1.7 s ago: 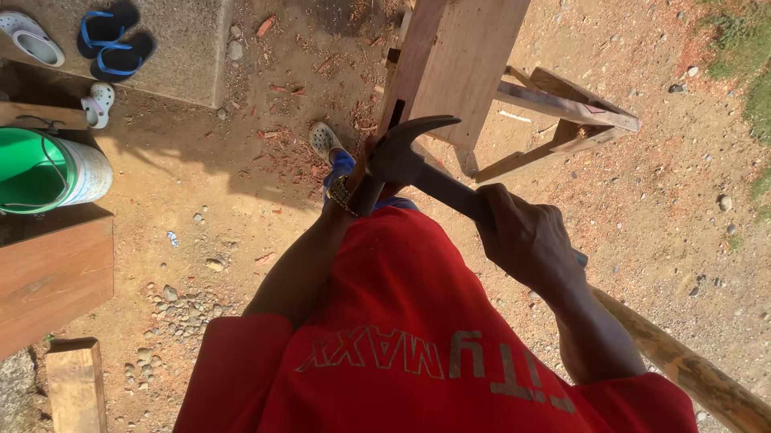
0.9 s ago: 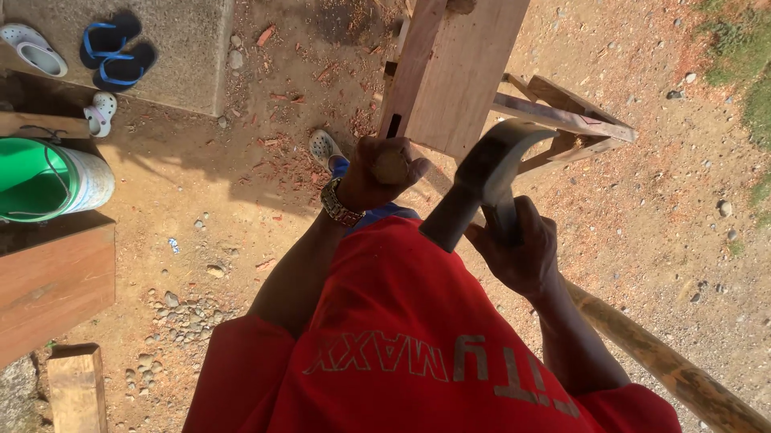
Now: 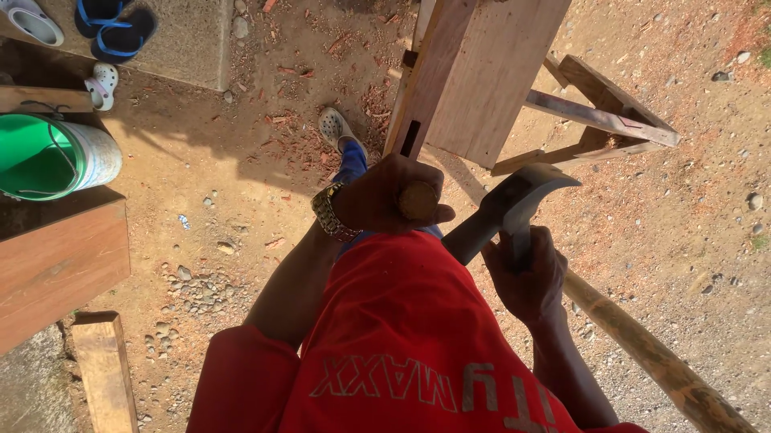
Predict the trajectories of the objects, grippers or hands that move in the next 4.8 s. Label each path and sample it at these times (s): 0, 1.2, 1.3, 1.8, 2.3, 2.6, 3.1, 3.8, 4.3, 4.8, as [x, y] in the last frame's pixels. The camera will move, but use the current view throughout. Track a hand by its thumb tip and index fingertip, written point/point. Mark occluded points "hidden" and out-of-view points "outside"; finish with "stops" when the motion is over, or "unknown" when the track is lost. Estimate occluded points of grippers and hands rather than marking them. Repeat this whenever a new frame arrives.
black claw hammer: [516, 223] [510, 243] [511, 242] [480, 214] [516, 208] [512, 197] [515, 201] [498, 226] [494, 244] [477, 243]
wooden-handled chisel: [417, 201] [438, 193] [438, 186] [416, 172] [374, 165] [393, 162] [422, 176] [420, 192] [415, 192] [410, 202]
left hand: [451, 220]/[422, 201] [465, 201]/[448, 187] [463, 194]/[448, 183] [436, 179]/[428, 169] [428, 166]/[396, 170] [443, 165]/[408, 168] [458, 183]/[430, 175] [445, 210]/[437, 178] [435, 215]/[423, 192] [433, 231]/[434, 207]
right hand: [485, 244]/[516, 239] [490, 259]/[519, 256] [492, 257]/[521, 252] [478, 242]/[497, 226] [483, 221]/[508, 229] [477, 214]/[503, 220] [480, 217]/[509, 223] [489, 243]/[514, 233] [497, 256]/[510, 241] [488, 253]/[498, 244]

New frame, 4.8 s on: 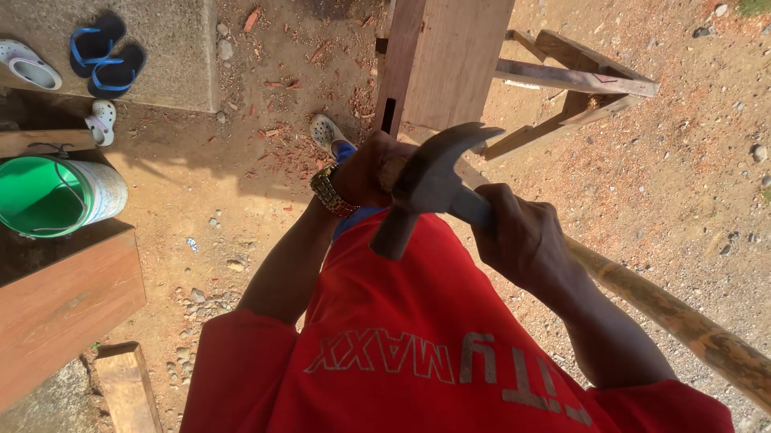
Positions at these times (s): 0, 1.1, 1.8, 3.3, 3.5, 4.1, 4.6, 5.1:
black claw hammer: [461, 202] [447, 198] [454, 198] [450, 188] [466, 203] [444, 186] [440, 200] [498, 160]
wooden-handled chisel: [392, 174] hidden [389, 170] hidden [387, 166] hidden hidden [358, 125]
left hand: [419, 201]/[417, 177] [398, 176]/[391, 163] [412, 189]/[398, 171] [411, 181]/[390, 171] [413, 176]/[398, 161] [406, 168]/[393, 158] [400, 176]/[393, 160] [409, 122]/[381, 121]
right hand: [474, 210]/[482, 198] [472, 211]/[475, 202] [464, 204]/[472, 195] [474, 205]/[472, 190] [467, 207]/[473, 194] [463, 198]/[466, 192] [463, 204]/[456, 196] [485, 179]/[505, 172]

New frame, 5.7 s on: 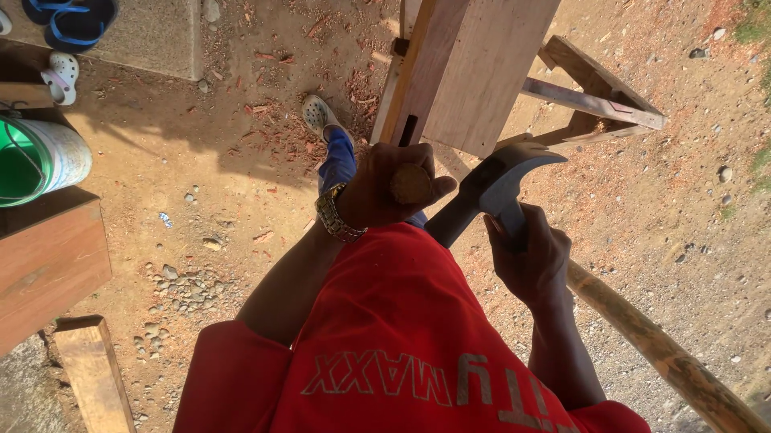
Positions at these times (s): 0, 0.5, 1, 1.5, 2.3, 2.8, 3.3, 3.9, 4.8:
black claw hammer: [507, 207] [491, 225] [476, 240] [459, 236] [475, 286] [475, 226] [494, 246] [476, 279] [474, 287]
wooden-handled chisel: [411, 184] [418, 191] [403, 198] [402, 201] [401, 205] [418, 160] [386, 185] [387, 189] [385, 192]
left hand: [454, 187]/[424, 180] [446, 200]/[424, 186] [435, 221]/[414, 194] [430, 210]/[434, 193] [432, 202]/[409, 201] [453, 160]/[423, 157] [426, 180]/[404, 183] [424, 179]/[406, 175] [421, 185]/[401, 181]
right hand: [487, 219]/[510, 212] [494, 240]/[508, 221] [486, 250]/[495, 237] [480, 247]/[483, 238] [475, 281]/[491, 264] [489, 244]/[496, 232] [483, 255]/[506, 242] [481, 269]/[486, 253] [470, 275]/[482, 262]

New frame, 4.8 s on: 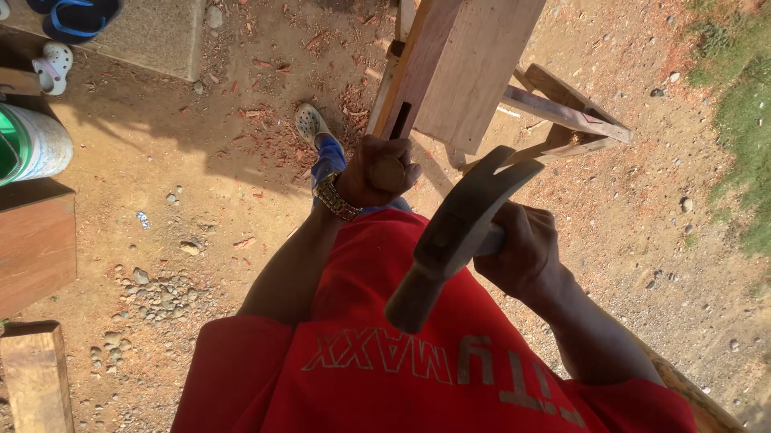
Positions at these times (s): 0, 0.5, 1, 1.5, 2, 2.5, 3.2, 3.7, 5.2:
black claw hammer: [476, 236] [445, 218] [443, 202] [459, 197] [489, 209] [450, 213] [459, 207] [467, 224] [445, 206]
wooden-handled chisel: [387, 173] [383, 178] [391, 175] [399, 172] [407, 169] [399, 170] [388, 172] [380, 181] hidden
left hand: [421, 168]/[402, 164] [421, 170]/[399, 171] [404, 197]/[396, 184] [434, 137]/[426, 123] [437, 168]/[415, 165] [416, 172]/[412, 160] [415, 174]/[404, 159] [414, 179]/[398, 179] [415, 159]/[415, 155]
right hand: [472, 226]/[485, 209] [463, 216]/[463, 211] [458, 213]/[465, 206] [459, 216]/[469, 202] [482, 225]/[501, 217] [468, 228]/[468, 213] [472, 224]/[475, 209] [471, 228]/[480, 211] [459, 219]/[462, 207]

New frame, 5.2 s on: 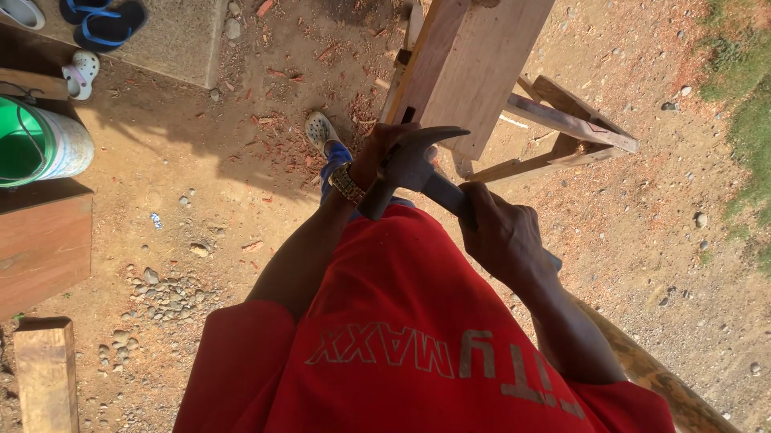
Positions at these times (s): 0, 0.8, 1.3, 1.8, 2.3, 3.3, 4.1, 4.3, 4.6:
black claw hammer: [447, 195] [473, 184] [526, 179] [471, 176] [460, 180] [502, 171] [505, 140] [504, 139] [458, 138]
wooden-handled chisel: hidden [395, 150] [413, 136] [410, 150] [413, 140] [420, 117] stops
left hand: [418, 152]/[418, 148] [424, 150]/[413, 141] [446, 154]/[426, 133] [435, 167]/[424, 155] [434, 169]/[427, 155] [440, 135]/[433, 117] [435, 126]/[424, 122] [437, 124]/[422, 121] [440, 136]/[436, 118]
right hand: [461, 208]/[464, 196] [477, 200]/[485, 183] [498, 201]/[523, 191] [481, 191]/[489, 179] [481, 193]/[484, 185] [491, 185]/[510, 174] [482, 184]/[516, 137] [484, 184]/[523, 129] [469, 176]/[474, 127]

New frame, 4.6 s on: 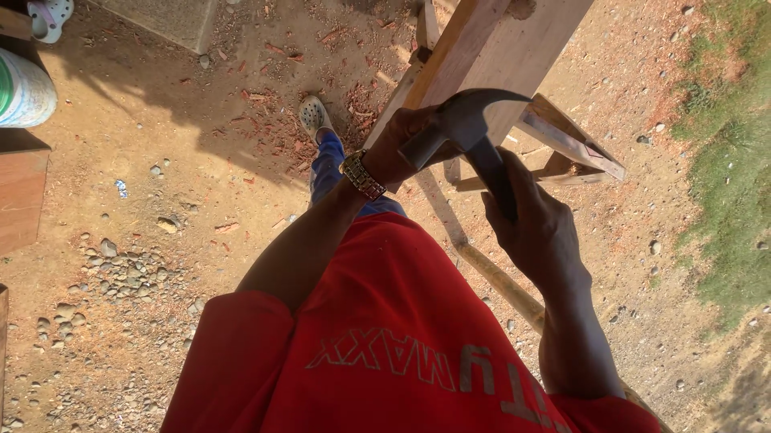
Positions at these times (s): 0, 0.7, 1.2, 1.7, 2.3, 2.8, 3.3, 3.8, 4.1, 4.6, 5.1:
black claw hammer: [484, 159] [502, 169] [508, 162] [498, 157] [555, 155] [488, 161] [507, 195] [529, 186] [560, 159] [501, 121] [505, 97]
wooden-handled chisel: [438, 126] [435, 133] hidden hidden [439, 136] [424, 141] [377, 229] [447, 98] [450, 100] [456, 89] [464, 76]
left hand: [462, 151]/[461, 132] [458, 152]/[465, 125] [460, 155]/[462, 136] [457, 153]/[458, 133] [456, 156]/[452, 131] [458, 157]/[450, 140] [408, 219]/[395, 214] [477, 113]/[457, 115] [478, 114]/[462, 113] [475, 98]/[456, 67] [486, 88]/[478, 90]
right hand: [486, 199]/[505, 152] [500, 204]/[522, 159] [502, 201]/[528, 151] [499, 195]/[519, 147] [521, 193]/[572, 145] [476, 197]/[500, 159] [483, 217]/[511, 216] [491, 215]/[523, 199] [519, 207]/[563, 159] [500, 179]/[519, 115] [530, 148]/[552, 88]

